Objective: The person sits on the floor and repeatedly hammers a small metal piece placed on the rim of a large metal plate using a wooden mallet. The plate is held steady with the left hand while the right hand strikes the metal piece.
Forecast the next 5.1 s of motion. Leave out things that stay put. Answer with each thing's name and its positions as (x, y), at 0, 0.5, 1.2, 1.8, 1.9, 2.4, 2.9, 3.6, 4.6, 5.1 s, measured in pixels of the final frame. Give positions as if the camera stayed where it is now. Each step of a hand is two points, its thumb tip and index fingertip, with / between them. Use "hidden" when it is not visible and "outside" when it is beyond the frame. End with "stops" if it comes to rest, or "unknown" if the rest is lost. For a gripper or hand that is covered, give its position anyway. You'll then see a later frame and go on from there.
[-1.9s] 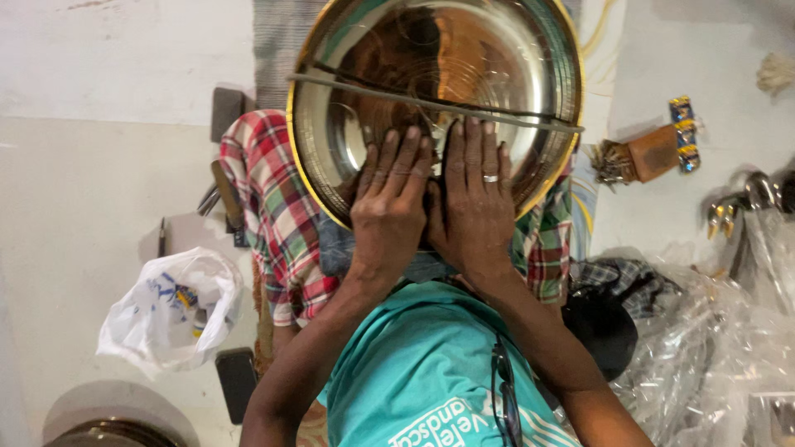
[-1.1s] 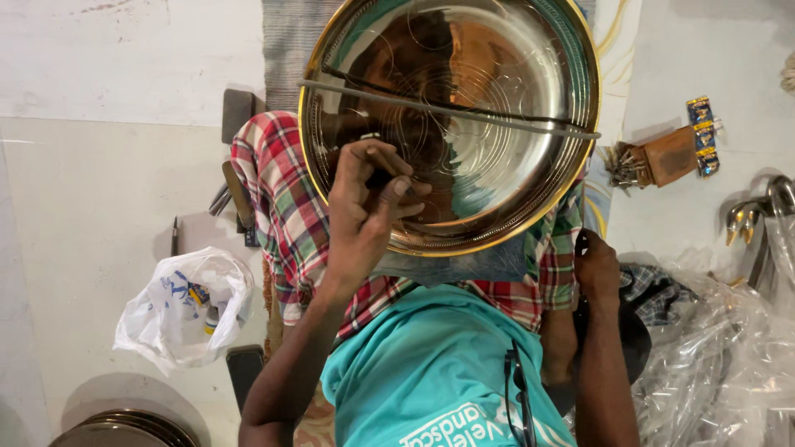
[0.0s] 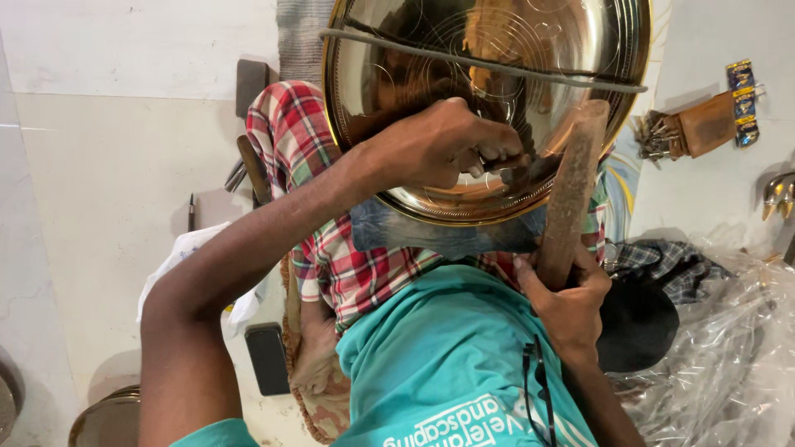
wooden mallet stick: (571, 199) (584, 209) (604, 214) (558, 159) (553, 150) (499, 132) (500, 127) (442, 119) (496, 128) (497, 175)
small metal chisel: (506, 163) (509, 181) (496, 177) (485, 165) (477, 162) (444, 168) (441, 169) (438, 174) (455, 171) (441, 180)
left hand: (465, 160)/(518, 147) (478, 176)/(532, 170) (455, 181)/(511, 165) (453, 188)/(488, 146) (448, 189)/(482, 148) (432, 192)/(455, 148) (435, 180)/(438, 150) (424, 195)/(429, 158) (433, 190)/(460, 155) (431, 197)/(457, 166)
right hand: (522, 264)/(535, 254) (526, 259)/(541, 256) (551, 258)/(565, 246) (568, 222)/(578, 205) (571, 217)/(583, 192) (557, 203)/(570, 173) (548, 205)/(550, 165) (537, 186)/(529, 138) (562, 209)/(567, 175) (543, 248)/(551, 216)

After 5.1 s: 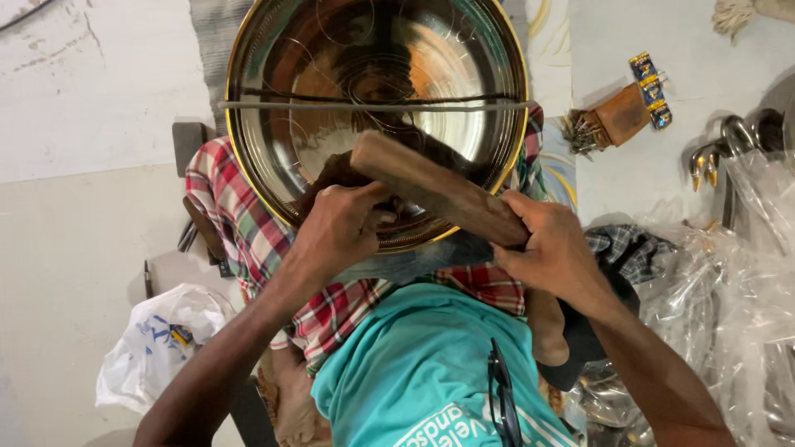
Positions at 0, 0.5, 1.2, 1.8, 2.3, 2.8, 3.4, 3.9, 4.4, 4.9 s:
wooden mallet stick: (441, 191) (528, 194) (494, 280) (489, 252) (494, 244) (510, 219) (433, 135) (373, 182) (346, 184) (347, 151)
small metal chisel: (388, 205) (411, 210) (428, 229) (415, 211) (418, 212) (402, 204) (375, 202) (362, 215) (349, 227) (347, 206)
left hand: (381, 223)/(400, 189) (393, 221)/(424, 206) (396, 230)/(434, 230) (375, 219)/(434, 194) (374, 211)/(431, 196) (370, 215)/(416, 195) (359, 231)/(367, 186) (366, 235)/(353, 203) (358, 232)/(351, 221) (364, 222)/(348, 192)
right hand: (495, 252)/(497, 220) (489, 267)/(498, 247) (500, 317)/(512, 280) (484, 297)/(498, 277) (486, 294)/(502, 276) (499, 278)/(509, 262) (482, 208)/(494, 181) (458, 196)/(447, 154) (425, 195)/(415, 154) (431, 208)/(424, 165)

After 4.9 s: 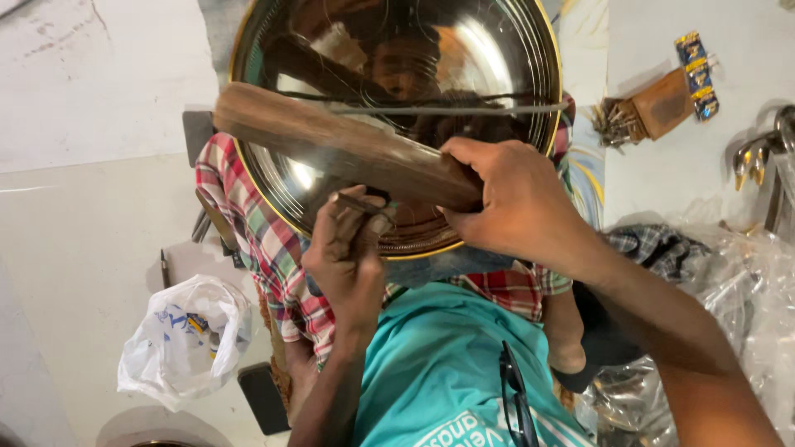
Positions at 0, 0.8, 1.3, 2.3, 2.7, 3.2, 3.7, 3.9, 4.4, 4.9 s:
wooden mallet stick: (360, 149) (317, 142) (364, 185) (444, 155) (449, 201) (465, 212) (490, 214) (505, 219) (520, 231) (568, 229)
small metal chisel: (360, 204) (385, 212) (396, 209) (418, 203) (420, 213) (422, 224) (435, 205) (436, 205) (441, 222) (434, 220)
left hand: (378, 220)/(361, 190) (386, 216)/(379, 198) (386, 219)/(384, 205) (387, 236)/(414, 201) (398, 226)/(426, 213) (399, 227)/(441, 207) (400, 215)/(439, 190) (401, 217)/(443, 191) (393, 207)/(452, 202) (395, 220)/(441, 207)
right hand: (448, 210)/(441, 164) (443, 212)/(427, 156) (463, 206)/(451, 167) (502, 220)/(513, 191) (511, 264)/(522, 239) (495, 279)/(510, 257) (493, 283)/(507, 259) (490, 291)/(506, 262) (498, 292)/(515, 277) (507, 275)/(543, 254)

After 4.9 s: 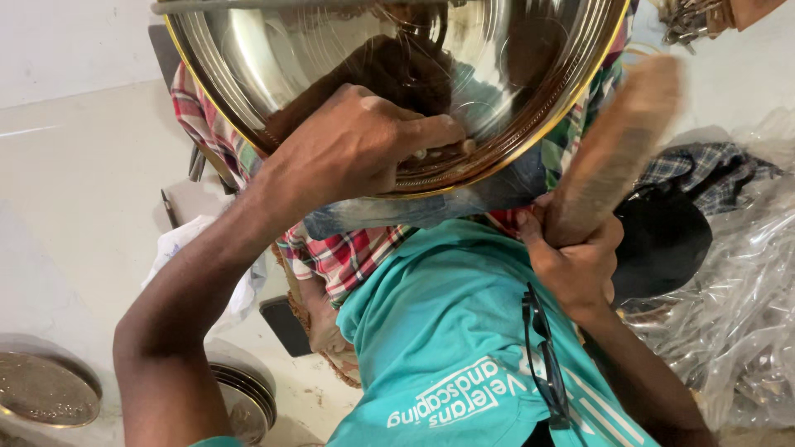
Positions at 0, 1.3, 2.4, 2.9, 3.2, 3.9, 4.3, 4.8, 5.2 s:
wooden mallet stick: (611, 155) (514, 170) (471, 119) (404, 101) (435, 116) (364, 92) (317, 118) (311, 96) (324, 92)
small metal chisel: (450, 149) (441, 146) (409, 134) (395, 135) (386, 136) (368, 138) (372, 141) (377, 145) (383, 144)
left hand: (405, 151)/(458, 133) (383, 140)/(458, 122) (375, 170)/(402, 125) (370, 175)/(372, 118) (367, 161)/(359, 127) (371, 155)/(345, 131) (375, 160)/(352, 134) (384, 164)/(370, 126) (381, 163)/(377, 136)
right hand: (533, 209)/(577, 185) (525, 231)/(555, 183) (541, 194)/(551, 129) (531, 155)/(466, 80) (513, 157)/(405, 82) (484, 118)/(389, 65) (468, 141)/(351, 97) (459, 124)/(346, 84) (489, 137)/(382, 92)

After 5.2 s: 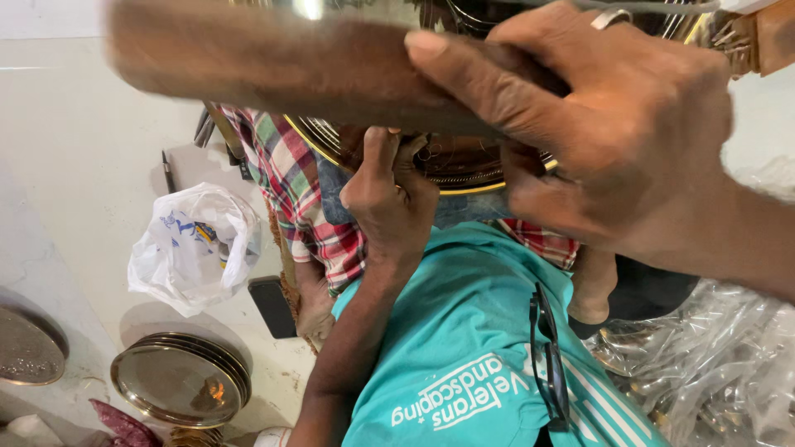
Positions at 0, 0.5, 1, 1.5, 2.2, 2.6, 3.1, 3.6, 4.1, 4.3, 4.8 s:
wooden mallet stick: (366, 75) (386, 77) (579, 143) (543, 185) (571, 212) (559, 221) (558, 190) (590, 68) (515, 76) (537, 61) (526, 128)
small metal chisel: (404, 137) (409, 136) (454, 100) (462, 116) (490, 143) (487, 149) (480, 132) (437, 110) (443, 105) (444, 111) (449, 100)
left hand: (398, 156)/(400, 128) (403, 157)/(406, 123) (442, 114)/(469, 66) (429, 111)/(498, 101) (446, 116)/(513, 133) (453, 123)/(498, 135) (424, 122)/(497, 113) (412, 159)/(430, 108) (424, 138)/(438, 89) (418, 140)/(442, 90) (431, 147)/(457, 116)
right hand: (521, 145)/(429, 83) (521, 143)/(429, 53) (551, 216)/(598, 148) (528, 244)/(569, 194) (544, 250)/(585, 215) (541, 256)/(584, 222) (559, 239)/(597, 197) (608, 171)/(608, 68) (575, 169)/(569, 73) (556, 161)/(587, 76) (574, 188)/(582, 110)

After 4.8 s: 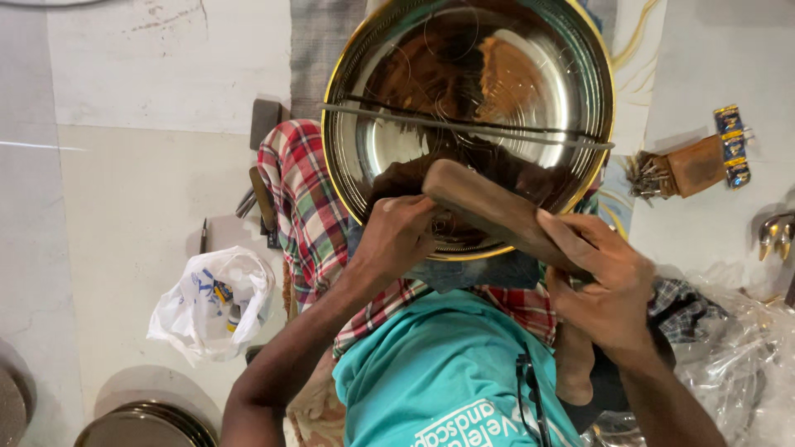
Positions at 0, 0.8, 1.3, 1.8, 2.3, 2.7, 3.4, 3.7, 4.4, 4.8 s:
wooden mallet stick: (507, 217) (572, 216) (606, 130) (664, 88) (687, 157) outside (681, 274) (637, 239) (571, 305) (552, 291)
small metal chisel: (447, 194) (453, 184) (324, 136) (310, 81) (295, 70) (304, 41) (473, 174) (491, 193) (492, 227) (494, 230)
grey cord: (467, 128) (467, 128) (467, 128) (471, 106) (476, 115) (476, 63) (550, 104) stops
left hand: (431, 230)/(453, 206) (445, 200)/(473, 174) (345, 138)/(326, 111) (321, 80)/(334, 36) (299, 68)/(315, 34) (311, 29)/outside (462, 185)/(485, 154) (456, 192)/(503, 184) (462, 215)/(501, 228) (468, 214)/(479, 211)
right hand: (548, 268)/(547, 206) (557, 254)/(584, 207) (565, 127)/(548, 122) (628, 55)/(605, 80) (632, 138)/(623, 147) (609, 5)/(627, 24) (561, 242)/(587, 238) (552, 273)/(566, 270) (538, 320)/(554, 310) (540, 315)/(555, 302)

